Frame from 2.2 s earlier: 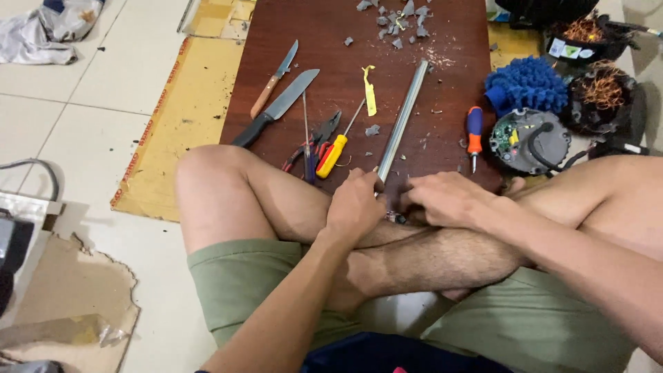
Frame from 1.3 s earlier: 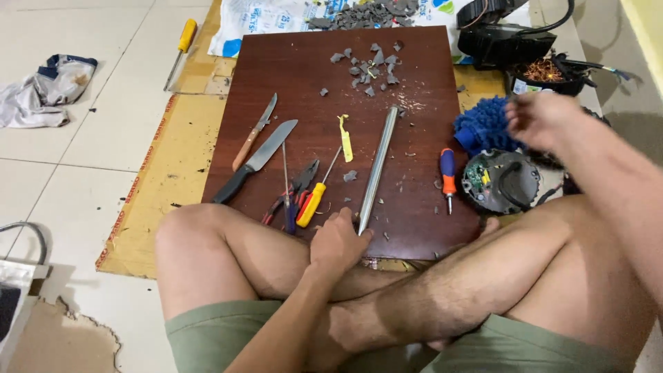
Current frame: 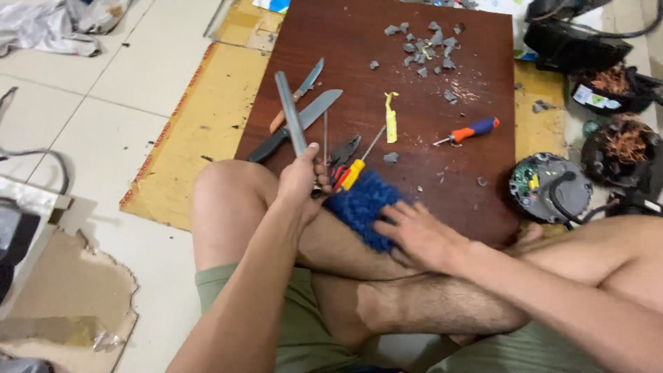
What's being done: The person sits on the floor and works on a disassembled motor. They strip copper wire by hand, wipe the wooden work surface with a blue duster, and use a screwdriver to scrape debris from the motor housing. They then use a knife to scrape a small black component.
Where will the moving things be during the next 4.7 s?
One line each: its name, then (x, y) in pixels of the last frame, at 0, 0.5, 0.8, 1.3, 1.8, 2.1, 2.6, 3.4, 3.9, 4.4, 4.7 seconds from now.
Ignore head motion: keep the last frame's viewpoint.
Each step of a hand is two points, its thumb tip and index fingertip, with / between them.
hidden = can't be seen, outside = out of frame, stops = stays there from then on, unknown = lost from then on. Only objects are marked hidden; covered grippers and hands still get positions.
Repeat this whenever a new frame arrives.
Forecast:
silver metal tube: (292, 119) (308, 121) (315, 121) (361, 122) (313, 112) (286, 111) (319, 101) (337, 111) (341, 116) (346, 117) (348, 116)
blue microfiber duster: (366, 205) (378, 163) (402, 131) (426, 172) (411, 207) (415, 185) (435, 185) (419, 155) (434, 212) (445, 204) (451, 215)
yellow and red screwdriver: (351, 174) (351, 174) (351, 174) (351, 174) (330, 163) (329, 151) stops
left hand: (316, 146)/(321, 163) (328, 152)/(331, 169) (344, 168)/(329, 178) (352, 188)/(334, 175) (320, 159)/(309, 163) (315, 153)/(310, 161) (328, 161)/(315, 162) (336, 167)/(325, 166) stops
right hand: (400, 240)/(381, 218) (394, 207)/(384, 185) (416, 161)/(416, 146) (431, 200)/(440, 183) (402, 247)/(421, 210) (427, 213)/(430, 180) (441, 203)/(452, 181) (432, 177)/(444, 161) (450, 230)/(460, 210) (447, 219)/(469, 204) (439, 220)/(465, 210)

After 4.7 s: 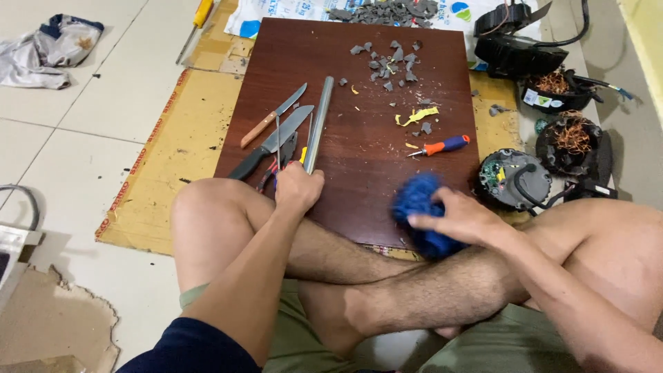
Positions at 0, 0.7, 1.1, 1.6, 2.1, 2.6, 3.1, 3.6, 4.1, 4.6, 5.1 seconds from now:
silver metal tube: (319, 124) (323, 127) (324, 129) (327, 128) (307, 126) (311, 122) (317, 124) (301, 122) (302, 118) (306, 115) (284, 123)
blue microfiber duster: (423, 210) (389, 212) (389, 212) (389, 212) (389, 212) (401, 192) (440, 60) (361, 162) (329, 133) (349, 85) (349, 85)
blue and orange screwdriver: (442, 146) (442, 146) (442, 146) (438, 158) (463, 194) (472, 178) (472, 178) (472, 178) (472, 178) (472, 178) (473, 169)
left hand: (315, 177)/(303, 176) (317, 179)/(306, 175) (317, 181)/(306, 177) (317, 181)/(305, 180) (317, 174)/(307, 180) (318, 172)/(307, 179) (318, 175)/(306, 182) (313, 165)/(305, 173) (317, 160)/(312, 171) (319, 160)/(308, 168) (308, 163)/(293, 170)
right hand: (412, 215)/(435, 205) (423, 210)/(462, 180) (407, 196)/(412, 170) (442, 162)/(443, 152) (457, 195)/(457, 180) (410, 217)/(395, 189) (444, 100)/(442, 71) (399, 191)/(367, 170) (356, 155)/(339, 143) (383, 164)/(385, 132) (456, 197)/(467, 183)

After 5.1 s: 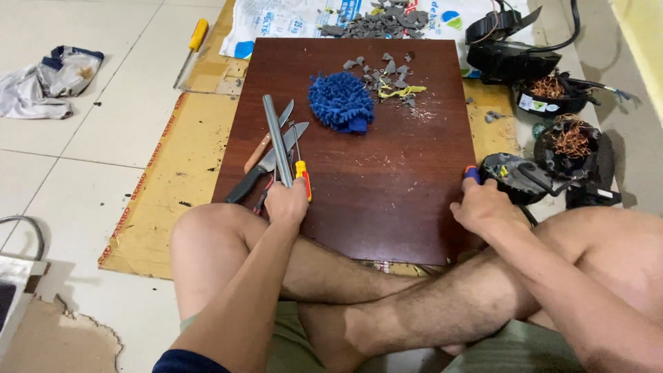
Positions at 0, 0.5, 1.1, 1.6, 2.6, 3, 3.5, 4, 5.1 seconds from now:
blue and orange screwdriver: (471, 177) (436, 171) (401, 232) (368, 210) (336, 198) (346, 204) (381, 240) (315, 193) (340, 217)
round motor housing with circuit board: (515, 178) (515, 178) (515, 178) (517, 174) (383, 208) (390, 219) (431, 210) stops
left hand: (303, 180)/(289, 188) (294, 198)/(284, 184) (389, 242)/(387, 215) (374, 217)/(364, 216) (356, 225)/(338, 211) (358, 228)/(344, 210) (383, 245)/(379, 236) (325, 204)/(317, 185) (265, 178)/(255, 175)
right hand: (456, 207)/(466, 191) (438, 202)/(435, 185) (420, 229)/(406, 219) (520, 168)/(513, 191) (417, 217)/(431, 206) (379, 224)/(391, 193) (423, 208)/(444, 176) stops

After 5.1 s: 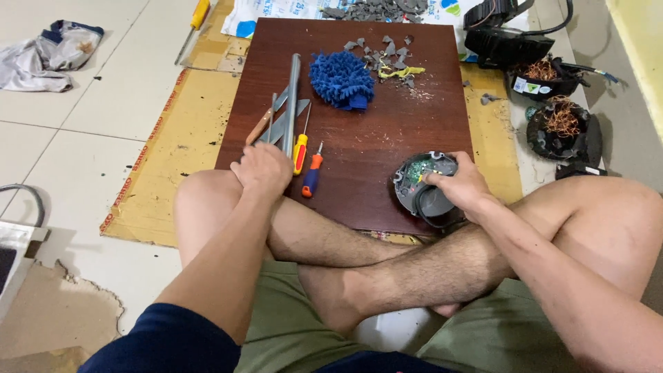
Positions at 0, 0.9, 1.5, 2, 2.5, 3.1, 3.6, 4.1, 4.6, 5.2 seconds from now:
silver metal tube: (291, 108) (315, 118) stops
long thin screwdriver with dark blue handle: (269, 137) (383, 217) (388, 216) (392, 216) (381, 220) (389, 216) (396, 212) hidden hidden (371, 218)
left hand: (270, 151)/(260, 148) (372, 236)/(379, 226) (389, 224)/(390, 228) (379, 251)/(384, 218) (371, 234)/(376, 232) (386, 236)/(387, 240) (376, 237)/(381, 228) (380, 232)/(382, 231) (385, 232)/(386, 233) (359, 228)/(366, 222)
right hand: (420, 181)/(442, 159) (422, 181)/(438, 151) (418, 187)/(429, 152) (430, 178)/(450, 155) (424, 184)/(435, 158) (419, 188)/(423, 159) (423, 187)/(435, 162) (419, 188)/(429, 164) (418, 188)/(428, 163) (417, 191)/(428, 168)

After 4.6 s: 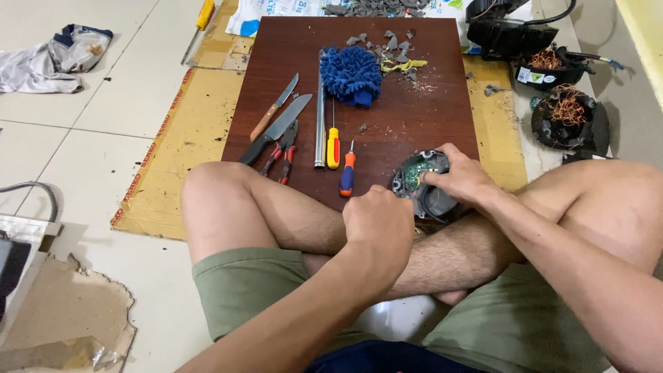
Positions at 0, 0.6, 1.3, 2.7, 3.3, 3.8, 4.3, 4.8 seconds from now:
long thin screwdriver with dark blue handle: hidden (372, 207) (376, 202) (377, 201) (370, 207) (390, 200) (377, 199) (378, 211)
left hand: (387, 220)/(387, 222) (361, 217)/(368, 212) (366, 211)/(372, 207) (360, 210)/(369, 210) (358, 214)/(368, 207) (381, 216)/(377, 217) (365, 209)/(375, 202) (362, 219)/(376, 213)
right hand: (420, 181)/(430, 157) (420, 183)/(431, 162) (421, 175)/(432, 147) (418, 174)/(426, 143) (416, 175)/(426, 146) (419, 172)/(431, 149) (418, 171)/(429, 144) (418, 172)/(426, 141)

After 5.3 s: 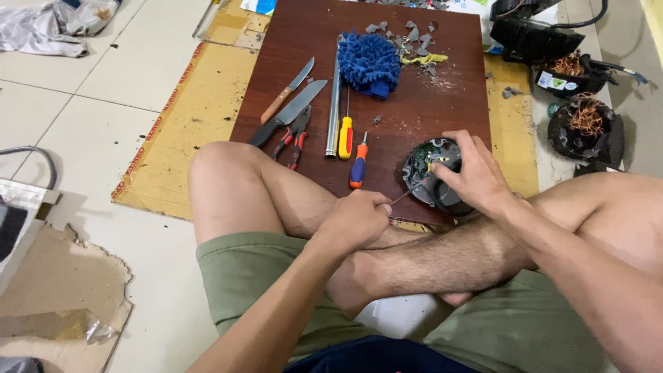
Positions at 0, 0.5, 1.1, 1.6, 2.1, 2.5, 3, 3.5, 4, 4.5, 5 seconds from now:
long thin screwdriver with dark blue handle: (394, 202) (394, 201) (395, 200) (409, 194) (403, 203) (401, 201) (417, 199) (415, 199) (414, 200) (411, 208) (407, 200)
left hand: (380, 210)/(392, 205) (405, 206)/(404, 207) (389, 212)/(396, 206) (387, 218)/(390, 221) (391, 222)/(397, 214) (389, 215)/(390, 215) (401, 213)/(398, 213) (402, 210)/(393, 208) (407, 233)/(399, 214) (403, 237)/(402, 218) (395, 227)/(398, 205)
right hand: (434, 169)/(443, 137) (435, 172)/(444, 141) (442, 165)/(457, 138) (439, 170)/(454, 145) (444, 167)/(457, 147) (436, 174)/(448, 151) stops

